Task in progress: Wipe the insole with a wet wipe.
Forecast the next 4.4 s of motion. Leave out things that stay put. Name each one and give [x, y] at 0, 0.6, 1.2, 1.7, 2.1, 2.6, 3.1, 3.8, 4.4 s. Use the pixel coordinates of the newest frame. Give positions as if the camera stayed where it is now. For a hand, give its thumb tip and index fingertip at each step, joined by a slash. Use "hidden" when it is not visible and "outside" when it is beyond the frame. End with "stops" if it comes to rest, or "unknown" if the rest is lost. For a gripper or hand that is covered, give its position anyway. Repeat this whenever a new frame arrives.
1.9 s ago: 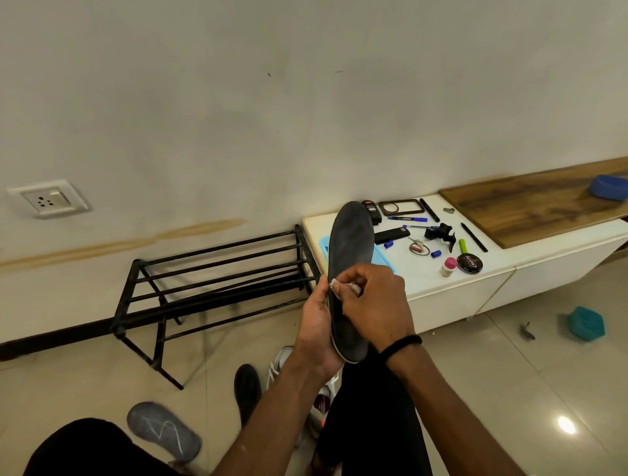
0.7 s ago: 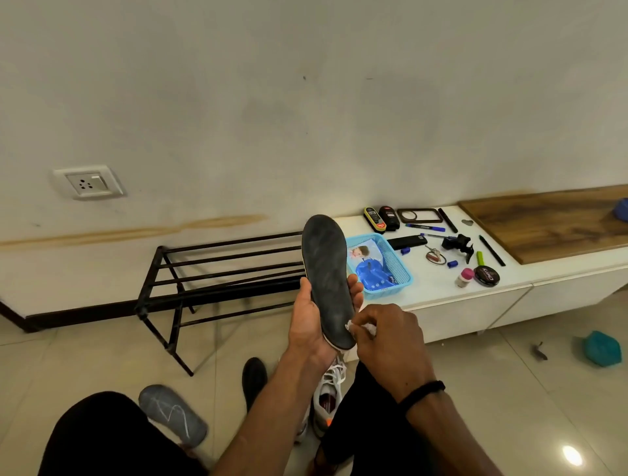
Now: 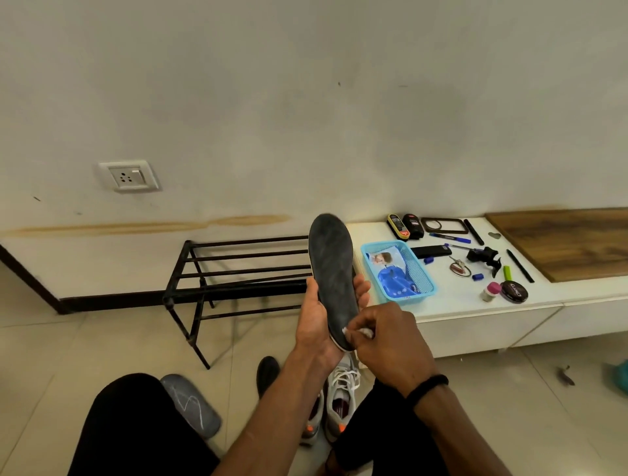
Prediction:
black insole: [335, 281] [332, 295] [246, 370] [247, 372] [242, 378] [234, 374] [221, 363] [203, 373] [52, 432]
crumpled white wet wipe: [349, 333] [334, 318] [238, 428] [241, 365] [233, 368] [221, 376] [204, 341] [179, 337] [3, 393]
left hand: [313, 274]/[362, 279] [324, 293]/[359, 297] [230, 347]/[276, 356] [228, 364]/[256, 359] [205, 350]/[249, 347] [212, 346]/[247, 342] [198, 334]/[230, 327] [178, 335]/[214, 330] outside/[59, 369]
right hand: [345, 330]/[348, 328] [328, 315]/[331, 315] [235, 409]/[225, 405] [242, 353]/[240, 358] [233, 356]/[234, 361] [218, 385]/[215, 373] [205, 339]/[201, 338] [183, 335]/[177, 340] outside

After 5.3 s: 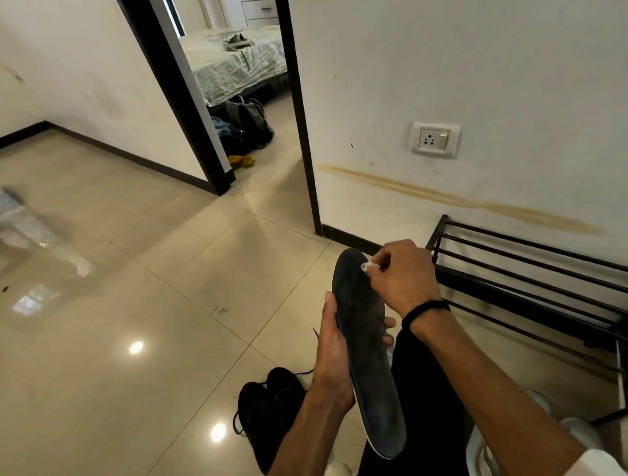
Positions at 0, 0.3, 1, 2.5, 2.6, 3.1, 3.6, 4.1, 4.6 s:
black insole: [366, 349] [369, 349] [397, 361] [511, 371] [520, 371] [512, 360] [510, 361] [504, 363] [511, 370]
crumpled white wet wipe: [368, 267] [376, 277] [374, 330] [503, 413] [515, 398] [518, 400] [501, 411] [534, 426] [525, 401]
left hand: [333, 302]/[377, 306] [357, 290]/[388, 307] [370, 302]/[415, 311] [502, 366]/[537, 390] [510, 370]/[539, 388] [485, 359]/[550, 390] [483, 358]/[541, 392] [479, 356]/[536, 381] [489, 370]/[537, 387]
right hand: [367, 265]/[372, 264] [375, 275]/[385, 270] [375, 337]/[371, 328] [506, 417]/[509, 424] [514, 400]/[516, 395] [520, 405]/[521, 416] [502, 414]/[485, 398] [529, 433]/[529, 425] [526, 403]/[525, 406]

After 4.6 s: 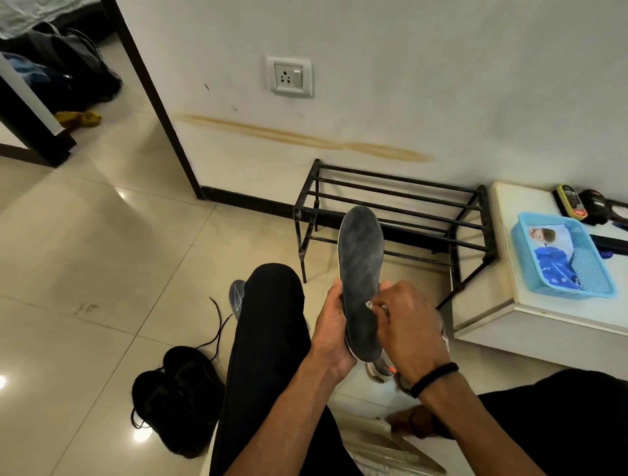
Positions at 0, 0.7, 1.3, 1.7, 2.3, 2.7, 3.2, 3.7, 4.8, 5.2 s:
black insole: [360, 283] [360, 300] [377, 319] [371, 336] [381, 339] [385, 339] [385, 345] [376, 349] [358, 318] [342, 310]
crumpled white wet wipe: [371, 304] [360, 322] [388, 289] [367, 313] [406, 262] [412, 263] [402, 257] [375, 285] [414, 309] [379, 307]
left hand: [346, 287]/[378, 290] [336, 281]/[375, 293] [362, 290]/[390, 302] [351, 281]/[385, 296] [371, 288]/[409, 312] [370, 286]/[420, 320] [368, 289]/[418, 319] [368, 289]/[411, 313] [355, 316]/[352, 312] unknown
right hand: [371, 305]/[371, 308] [359, 321]/[358, 327] [389, 290]/[392, 302] [367, 311]/[366, 316] [409, 263]/[404, 273] [412, 262]/[410, 268] [406, 258]/[399, 256] [382, 283]/[373, 279] [423, 314]/[415, 301] [384, 303]/[381, 302]

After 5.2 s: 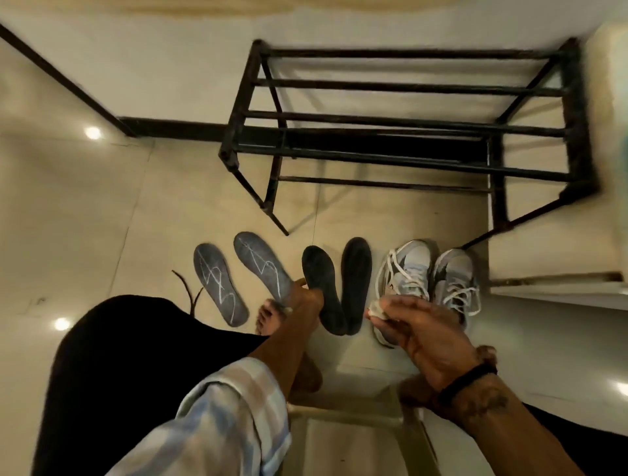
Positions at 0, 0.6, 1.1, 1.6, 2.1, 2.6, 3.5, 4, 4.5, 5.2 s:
black insole: [320, 310] [305, 273] stops
crumpled white wet wipe: [377, 311] [354, 296] [337, 295] [476, 318] outside [352, 441] [403, 389] [382, 364] [342, 405] [335, 424]
gray insole with white scribbles: [264, 268] [264, 268] [282, 275] [446, 340] outside outside outside outside outside outside
right hand: [384, 306]/[380, 301] [356, 297]/[359, 289] [337, 297]/[340, 288] [480, 355]/[472, 286] outside [328, 475]/[342, 410] [407, 387]/[390, 388] [380, 358]/[376, 352] [348, 404]/[335, 391] [339, 428]/[323, 422]

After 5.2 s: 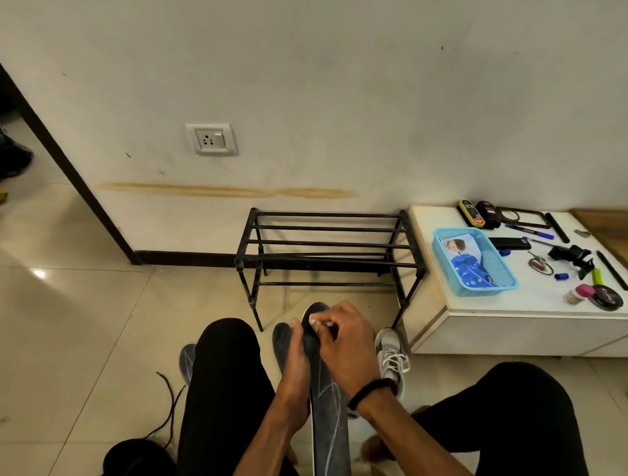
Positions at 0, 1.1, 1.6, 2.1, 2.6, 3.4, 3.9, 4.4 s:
crumpled white wet wipe: [316, 321] [325, 311] [312, 328] [305, 338] [301, 324] [301, 352] [298, 350] [305, 335]
gray insole with white scribbles: [328, 397] [324, 392] [320, 395] [320, 398] [326, 401] [323, 396] [319, 394] [317, 385]
left hand: [302, 322]/[336, 330] [296, 322]/[336, 332] [286, 322]/[323, 328] [287, 325]/[327, 331] [294, 327]/[325, 326] [296, 325]/[333, 336] [283, 321]/[324, 328] [284, 318]/[323, 320]
right hand: [318, 323]/[312, 320] [325, 312]/[322, 311] [314, 332]/[308, 329] [309, 337]/[301, 334] [305, 325]/[296, 324] [300, 354]/[293, 349] [301, 351]/[292, 345] [304, 338]/[301, 333]

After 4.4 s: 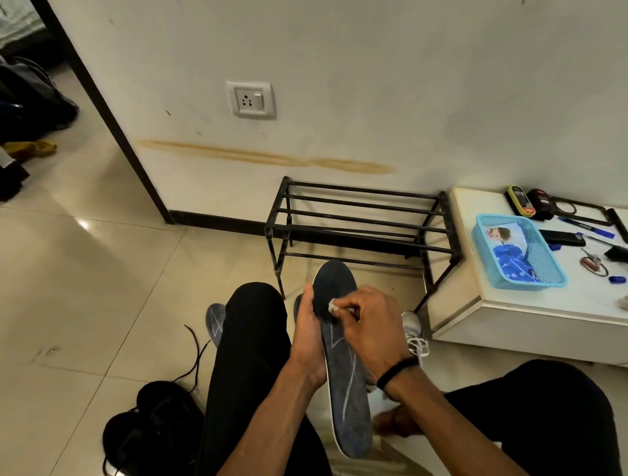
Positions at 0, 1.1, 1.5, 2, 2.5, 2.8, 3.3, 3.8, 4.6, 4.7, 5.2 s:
crumpled white wet wipe: [335, 307] [340, 303] [342, 297] [326, 306] [321, 306] [326, 310] [316, 313] [302, 304] [307, 304] [303, 299] [318, 300]
gray insole with white scribbles: [342, 357] [335, 356] [334, 355] [335, 356] [335, 358] [338, 359] [335, 359] [333, 352] [338, 347] [334, 346] [332, 337]
left hand: [315, 288]/[354, 295] [303, 288]/[346, 296] [302, 287]/[344, 295] [306, 289]/[346, 294] [308, 291]/[343, 294] [314, 289]/[349, 294] [314, 286]/[347, 295] [305, 288]/[337, 288] [308, 285]/[344, 285] [309, 286]/[340, 285] [304, 276]/[340, 277]
right hand: [334, 310]/[331, 305] [341, 306]/[339, 305] [343, 299]/[341, 298] [325, 306]/[324, 306] [324, 308]/[317, 303] [340, 310]/[324, 301] [323, 306]/[311, 298] [308, 306]/[301, 305] [313, 305]/[306, 309] [309, 296]/[301, 297] [323, 300]/[317, 299]

